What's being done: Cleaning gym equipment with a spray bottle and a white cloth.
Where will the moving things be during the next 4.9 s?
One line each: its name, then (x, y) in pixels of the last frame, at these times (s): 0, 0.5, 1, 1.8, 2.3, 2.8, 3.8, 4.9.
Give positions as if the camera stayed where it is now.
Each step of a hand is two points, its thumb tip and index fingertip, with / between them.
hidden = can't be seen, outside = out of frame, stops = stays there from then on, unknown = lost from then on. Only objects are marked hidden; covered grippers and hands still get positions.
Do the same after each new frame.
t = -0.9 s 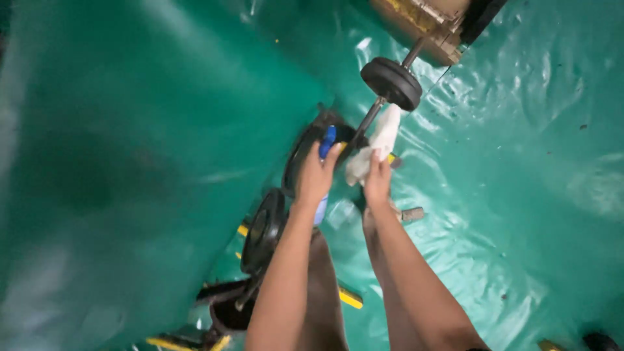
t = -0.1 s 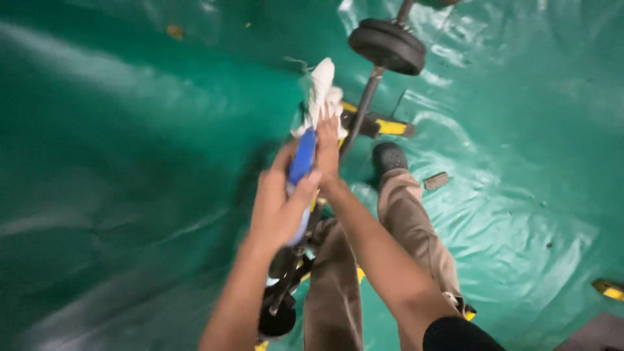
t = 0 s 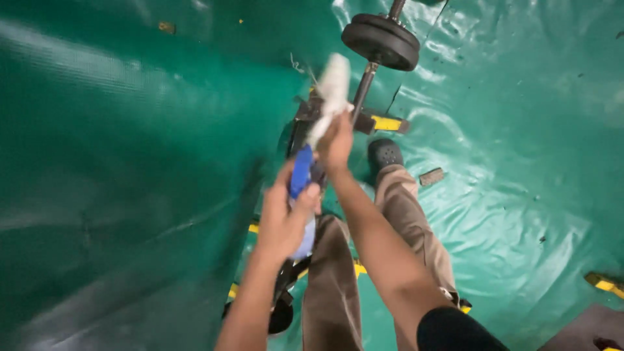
spray bottle with blue nozzle: (303, 195) (295, 254) (278, 259) (256, 226) (240, 217) (253, 225) (306, 244) (295, 246)
white cloth: (331, 96) (371, 66) (342, 140) (308, 168) (276, 146) (294, 227) (305, 257) (291, 259)
left hand: (320, 187)/(315, 158) (291, 228)/(293, 195) (275, 231)/(274, 196) (238, 217)/(243, 214) (231, 212)/(231, 212) (251, 221)/(231, 215) (220, 170)/(210, 162) (218, 179)/(192, 164)
right hand: (334, 117)/(339, 104) (358, 102)/(375, 74) (356, 144)/(350, 127) (294, 142)/(289, 133) (262, 117)/(270, 110) (270, 224)/(251, 202) (297, 250)/(293, 230) (285, 252)/(280, 233)

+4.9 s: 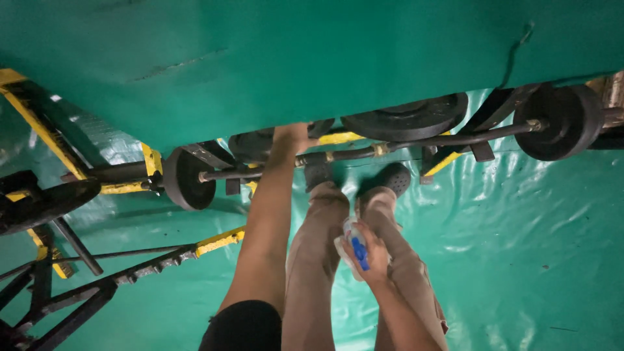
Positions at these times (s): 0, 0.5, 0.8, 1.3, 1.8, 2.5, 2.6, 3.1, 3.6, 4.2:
spray bottle with blue nozzle: (357, 244) (356, 239) (360, 235) (396, 222) (408, 217) (408, 190) (409, 190) (410, 188) (421, 187) (446, 208)
white cloth: (344, 252) (343, 245) (347, 243) (379, 232) (391, 226) (390, 203) (391, 203) (388, 198) (392, 197) (418, 216)
curl barbell with black plates: (353, 153) (353, 153) (353, 153) (364, 144) (367, 144) (367, 144) (368, 145) (367, 143) (380, 143) (380, 143)
black weight plate: (267, 141) (267, 141) (267, 141) (267, 141) (267, 141) (267, 141) (267, 141) (267, 141) (298, 150) (308, 147)
left hand: (318, 144)/(308, 116) (320, 138)/(308, 123) (321, 143)/(308, 129) (323, 142)/(319, 137) (328, 142)/(322, 140) (326, 145)/(324, 147) (326, 145)/(325, 148) (317, 153)/(313, 155) (313, 157)/(308, 155) (299, 167)/(296, 168)
right hand: (343, 242)/(353, 224) (342, 236)/(353, 217) (348, 233)/(359, 215) (383, 221)/(396, 202) (396, 215)/(408, 196) (396, 190)/(409, 170) (395, 188)/(408, 168) (394, 184)/(407, 165) (405, 185)/(419, 164) (430, 206)/(449, 189)

